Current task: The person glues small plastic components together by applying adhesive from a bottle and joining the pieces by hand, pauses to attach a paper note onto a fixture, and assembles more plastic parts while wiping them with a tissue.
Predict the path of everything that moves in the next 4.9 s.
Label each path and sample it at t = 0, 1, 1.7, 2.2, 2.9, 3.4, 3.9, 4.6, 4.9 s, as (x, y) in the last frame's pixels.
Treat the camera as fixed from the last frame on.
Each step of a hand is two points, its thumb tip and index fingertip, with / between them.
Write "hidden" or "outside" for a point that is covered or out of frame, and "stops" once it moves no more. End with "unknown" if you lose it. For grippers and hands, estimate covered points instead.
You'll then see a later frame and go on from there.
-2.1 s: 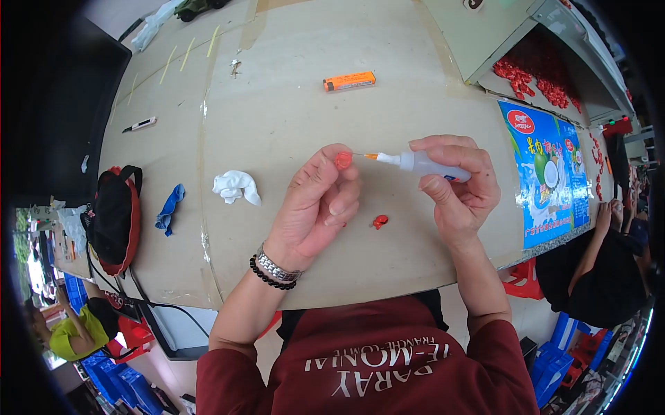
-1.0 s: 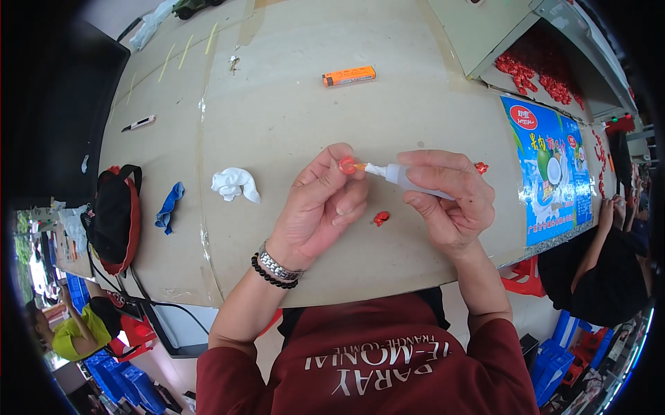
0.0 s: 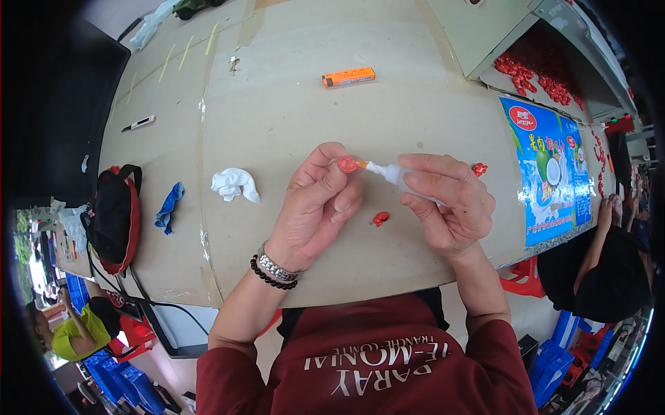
white glue bottle with orange tip: (412, 179) (409, 184) (410, 185) (415, 182) (417, 183) (416, 184) (417, 187) (415, 193) (425, 185)
left hand: (337, 164)/(345, 156) (337, 163)/(345, 156) (337, 163)/(344, 158) (335, 165)/(342, 156) (332, 163)/(333, 155) (333, 164)/(330, 157) (333, 168)/(335, 156) (335, 174)/(331, 160) (333, 173)/(330, 161)
right hand: (403, 190)/(412, 176) (405, 191)/(410, 181) (403, 192)/(412, 181) (404, 192)/(418, 179) (406, 192)/(421, 179) (406, 192)/(418, 180) (407, 199)/(422, 182) (407, 202)/(417, 185) (420, 194)/(436, 173)

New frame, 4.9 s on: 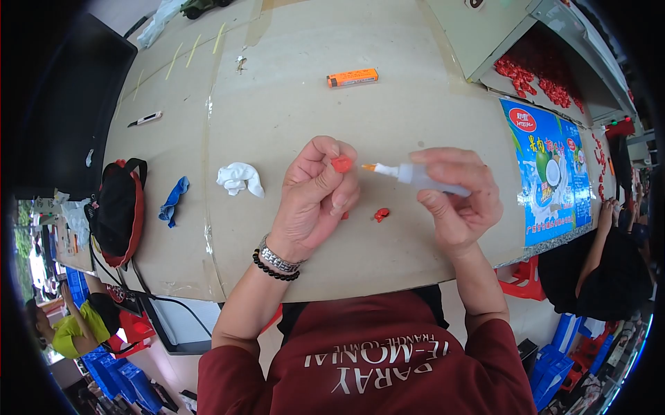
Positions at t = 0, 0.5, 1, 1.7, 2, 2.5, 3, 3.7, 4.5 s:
white glue bottle with orange tip: (424, 177) (447, 130) (428, 200) (415, 216) (416, 217) (412, 221) (439, 189) (414, 206) (416, 150)
red plastic cone piece: (342, 164) (335, 177) (323, 172) (325, 176) (325, 175) (327, 173) (292, 146) (314, 154) (338, 164)
small red plastic figure piece: (381, 214) (381, 214) (381, 214) (381, 214) (381, 214) (381, 214) (381, 214) (394, 204) (374, 150)
left hand: (336, 166)/(334, 154) (329, 176)/(323, 169) (314, 174)/(309, 166) (318, 179)/(312, 173) (318, 178)/(313, 172) (319, 177)/(312, 170) (282, 149)/(292, 139) (298, 155)/(314, 146) (323, 162)/(336, 157)
right hand: (419, 186)/(434, 165) (444, 142)/(439, 108) (418, 211)/(425, 179) (399, 227)/(408, 202) (399, 227)/(408, 201) (401, 229)/(403, 200) (405, 204)/(413, 181) (394, 210)/(393, 199) (378, 154)/(381, 140)

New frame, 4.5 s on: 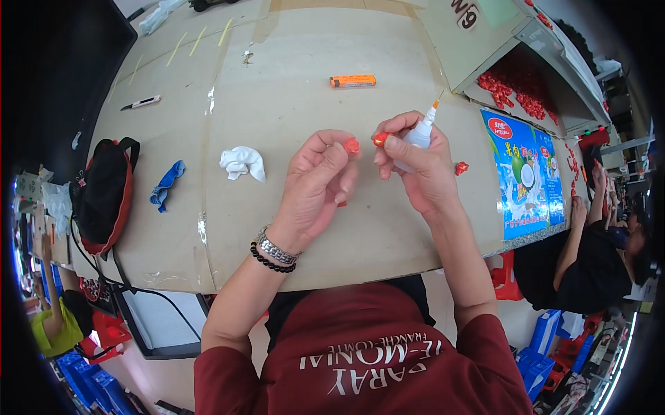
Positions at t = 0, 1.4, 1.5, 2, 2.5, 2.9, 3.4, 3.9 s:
white glue bottle with orange tip: (419, 138) (420, 154) (419, 154) (415, 163) (411, 159) (408, 154) (409, 160) (405, 170)
red plastic cone piece: (351, 146) (365, 155) (366, 155) (366, 161) (366, 157) (364, 148) (368, 150) (366, 154)
small red plastic figure piece: (380, 139) (372, 154) (372, 154) (372, 161) (371, 158) (371, 147) (373, 151) (372, 155)
left hand: (338, 143)/(349, 142) (357, 155)/(360, 158) (358, 157)/(360, 158) (359, 161)/(361, 162) (356, 154)/(361, 157) (351, 143)/(358, 152) (360, 157)/(363, 156) (358, 161)/(361, 160)
right hand: (387, 140)/(389, 128) (377, 153)/(382, 149) (377, 154)/(382, 151) (376, 156)/(384, 158) (373, 154)/(382, 152) (377, 150)/(380, 145) (374, 155)/(380, 149) (372, 161)/(379, 155)

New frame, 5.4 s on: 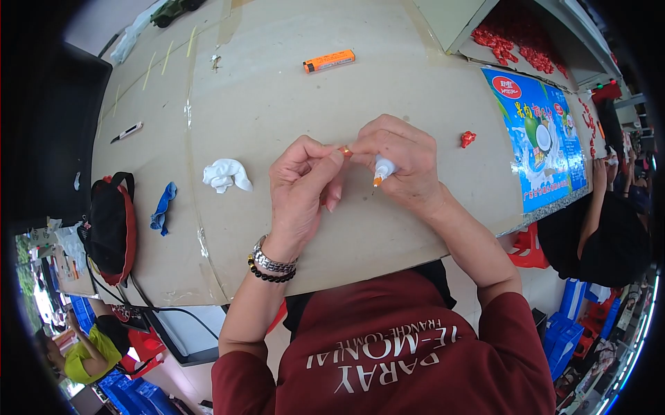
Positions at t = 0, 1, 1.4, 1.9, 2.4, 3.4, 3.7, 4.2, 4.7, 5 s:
white glue bottle with orange tip: (384, 166) (385, 164) (457, 119) (513, 146) (416, 127) (415, 149) (414, 153) (405, 159) stops
red plastic cone piece: (342, 153) (341, 150) (398, 117) (482, 150) stops
small red plastic figure piece: (348, 151) (348, 150) (409, 113) (489, 148) stops
red plastic cone piece: hidden hidden hidden (302, 160) (303, 157) (333, 146) (338, 147) stops
left hand: (334, 154)/(337, 159) (334, 151)/(337, 152) (323, 144)/(320, 128) (302, 164)/(298, 151) (304, 162)/(300, 149) (336, 155)/(336, 141) (342, 156)/(342, 140) (339, 149)/(344, 142) (339, 150)/(345, 142) (342, 155)/(345, 140)
right hand: (360, 156)/(363, 152) (359, 151)/(359, 148) (425, 119)/(432, 114) (498, 150)/(498, 145) (409, 137)/(412, 102) (405, 163)/(420, 134) (399, 170)/(415, 146) (390, 175)/(406, 155) stops

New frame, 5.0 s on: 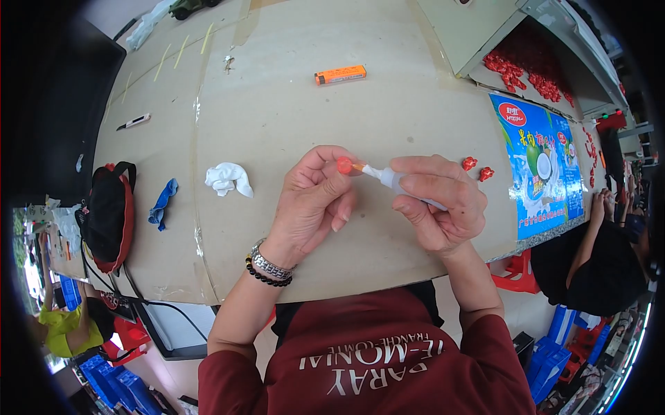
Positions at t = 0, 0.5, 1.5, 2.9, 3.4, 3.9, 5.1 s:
left hand: (345, 173)/(349, 158) (348, 173)/(350, 159) (347, 174)/(340, 162) (344, 171)/(334, 154) (345, 163)/(360, 162) stops
right hand: (388, 198)/(408, 182) (387, 198)/(405, 180) (387, 196)/(407, 180) (400, 195)/(419, 175) (400, 197)/(420, 176) (395, 200)/(415, 182) (401, 197)/(421, 177)

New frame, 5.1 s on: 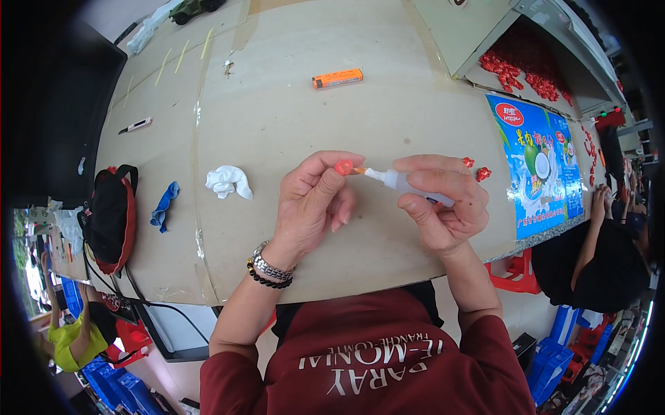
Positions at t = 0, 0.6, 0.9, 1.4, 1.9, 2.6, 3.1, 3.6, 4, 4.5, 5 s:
white glue bottle with orange tip: (412, 185) (474, 140) (518, 144) (549, 98) (532, 77) (478, 140) (395, 144) (408, 145) (408, 150) (411, 143) (400, 154)
red plastic cone piece: (344, 167) (338, 174) (339, 179) (339, 172) (325, 157) (326, 162) (327, 160) (340, 163) (347, 166) (332, 160) (330, 164)
small red plastic figure piece: hidden hidden hidden hidden hidden (435, 126) (358, 147) (366, 153) (364, 158) (370, 147) (357, 160)
left hand: (339, 164)/(358, 163) (339, 171)/(350, 165) (339, 188)/(338, 171) (340, 179)/(336, 165) (324, 157)/(329, 148) (317, 165)/(325, 156) (317, 161)/(326, 156) (332, 164)/(339, 157) (338, 167)/(343, 161) (325, 164)/(329, 154) (323, 168)/(331, 157)
right hand: (395, 197)/(414, 177) (457, 152)/(476, 118) (505, 146)/(519, 123) (538, 94)/(542, 91) (530, 81)/(534, 74) (444, 131)/(441, 115) (359, 144)/(359, 137) (369, 150)/(369, 142) (366, 154)/(368, 147) (376, 141)/(379, 138) (364, 155)/(359, 147)

